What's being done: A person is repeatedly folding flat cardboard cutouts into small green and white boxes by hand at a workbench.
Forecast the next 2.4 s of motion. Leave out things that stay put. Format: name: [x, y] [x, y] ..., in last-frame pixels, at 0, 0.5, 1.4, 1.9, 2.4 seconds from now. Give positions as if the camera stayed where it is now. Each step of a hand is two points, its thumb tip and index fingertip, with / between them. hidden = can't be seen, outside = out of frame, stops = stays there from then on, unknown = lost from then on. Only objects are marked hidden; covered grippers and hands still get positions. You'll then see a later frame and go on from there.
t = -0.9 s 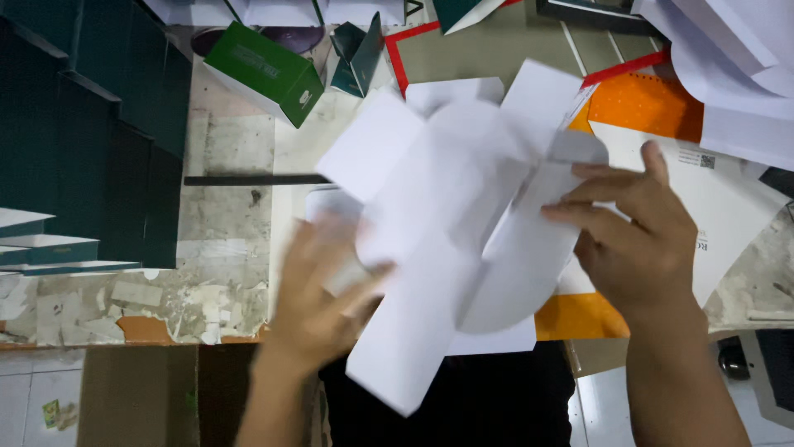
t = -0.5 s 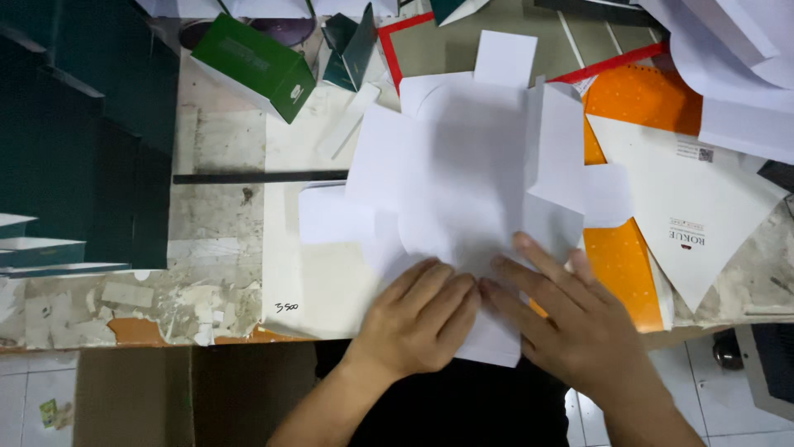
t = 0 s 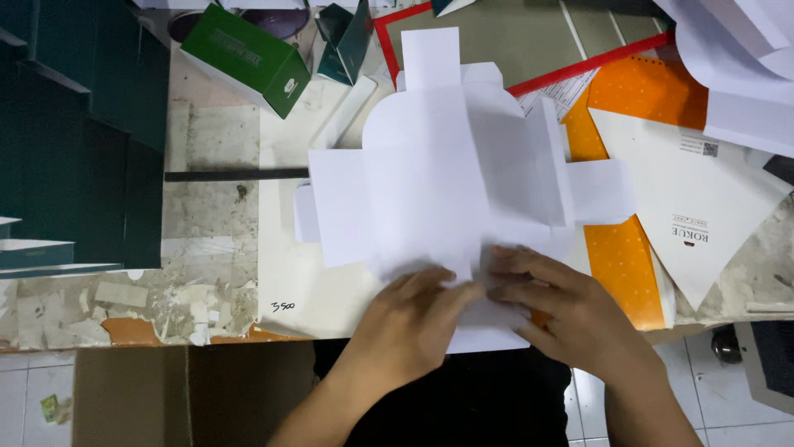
white and green cardboard box cutout: [444, 186] [446, 185] [456, 167] [460, 163] [464, 165]
left hand: [449, 323]/[475, 286] [456, 285]/[468, 269] [432, 236]/[466, 188] [435, 221]/[442, 176] [448, 222]/[448, 180]
right hand: [505, 307]/[492, 291] [481, 284]/[480, 262] [495, 239]/[485, 187] [459, 230]/[454, 185] [501, 228]/[501, 185]

